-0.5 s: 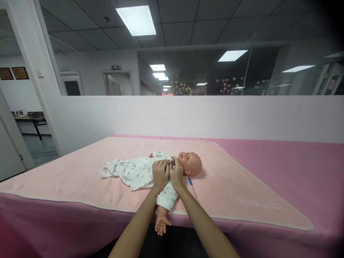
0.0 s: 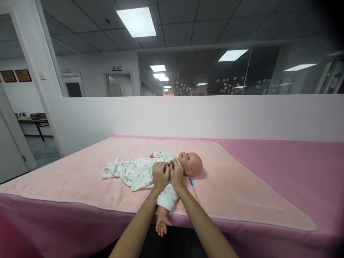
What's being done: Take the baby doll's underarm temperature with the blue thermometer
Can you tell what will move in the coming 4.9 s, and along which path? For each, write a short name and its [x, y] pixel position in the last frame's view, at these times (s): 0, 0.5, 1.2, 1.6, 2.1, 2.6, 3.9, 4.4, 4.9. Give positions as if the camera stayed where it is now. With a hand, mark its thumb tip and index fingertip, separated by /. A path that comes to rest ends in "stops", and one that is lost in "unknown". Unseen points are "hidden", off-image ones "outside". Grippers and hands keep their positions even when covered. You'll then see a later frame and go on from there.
left hand: [168, 166]/[170, 166] [167, 165]/[170, 166] [167, 166]/[169, 164] [167, 166]/[169, 164] [162, 167]/[162, 161] [156, 168]/[159, 164] [161, 168]/[161, 168] stops

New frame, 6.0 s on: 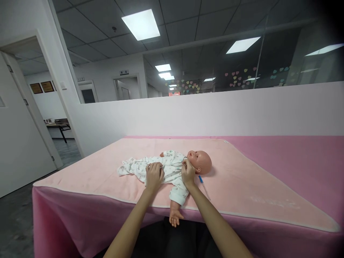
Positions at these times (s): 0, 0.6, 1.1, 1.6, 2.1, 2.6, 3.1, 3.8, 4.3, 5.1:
left hand: [162, 170]/[164, 168] [158, 166]/[160, 166] [158, 169]/[161, 167] [160, 167]/[160, 163] [158, 172]/[163, 167] [161, 169]/[163, 165] [160, 167]/[160, 164] [162, 168]/[162, 166] [160, 168]/[161, 165] [158, 167]/[158, 164]

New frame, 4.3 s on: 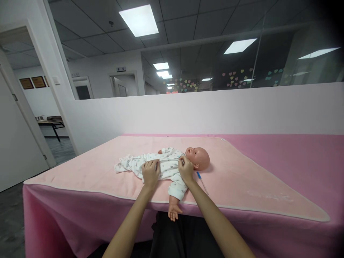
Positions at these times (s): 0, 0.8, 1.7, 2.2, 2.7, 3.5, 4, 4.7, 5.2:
blue-tipped thermometer: [202, 182] [202, 182] [207, 187] [187, 150] hidden hidden hidden hidden hidden
left hand: [159, 163]/[160, 161] [156, 162]/[157, 159] [179, 158]/[181, 155] [178, 144]/[178, 146] [175, 145]/[176, 144] [169, 149]/[169, 150] [168, 152]/[169, 153] stops
right hand: [182, 162]/[179, 161] [182, 161]/[179, 161] [215, 188]/[215, 192] [192, 147]/[191, 151] [178, 150]/[178, 151] [181, 152]/[180, 154] [189, 140]/[190, 144] [191, 144]/[198, 146] [189, 145]/[196, 145]

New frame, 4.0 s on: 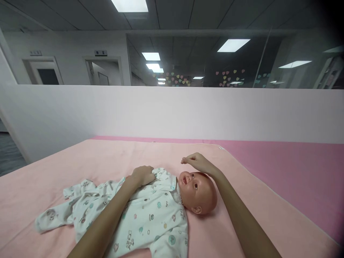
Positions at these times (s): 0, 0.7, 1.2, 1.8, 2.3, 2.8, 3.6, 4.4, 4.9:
blue-tipped thermometer: hidden hidden hidden hidden hidden hidden [174, 153] [194, 192] [208, 237]
right hand: [185, 161]/[186, 168] [188, 167]/[198, 172] [185, 171]/[195, 169] [184, 168]/[194, 171] [181, 170]/[180, 172] [182, 169]/[180, 170] [187, 152]/[184, 156] [220, 195]/[214, 204] [226, 251]/outside

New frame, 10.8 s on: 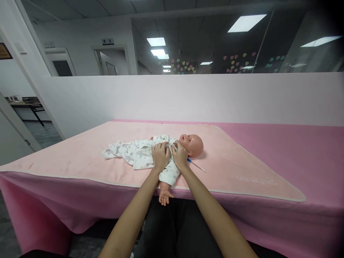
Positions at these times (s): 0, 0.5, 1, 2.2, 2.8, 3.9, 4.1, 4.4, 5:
left hand: [168, 147]/[169, 144] [162, 149]/[162, 143] [159, 149]/[161, 146] [158, 149]/[161, 148] [160, 149]/[161, 148] [147, 150]/[150, 145] stops
right hand: [173, 146]/[173, 145] [165, 147]/[162, 143] [163, 147]/[161, 146] [164, 146]/[162, 145] [163, 147]/[161, 143] [152, 148]/[153, 148] stops

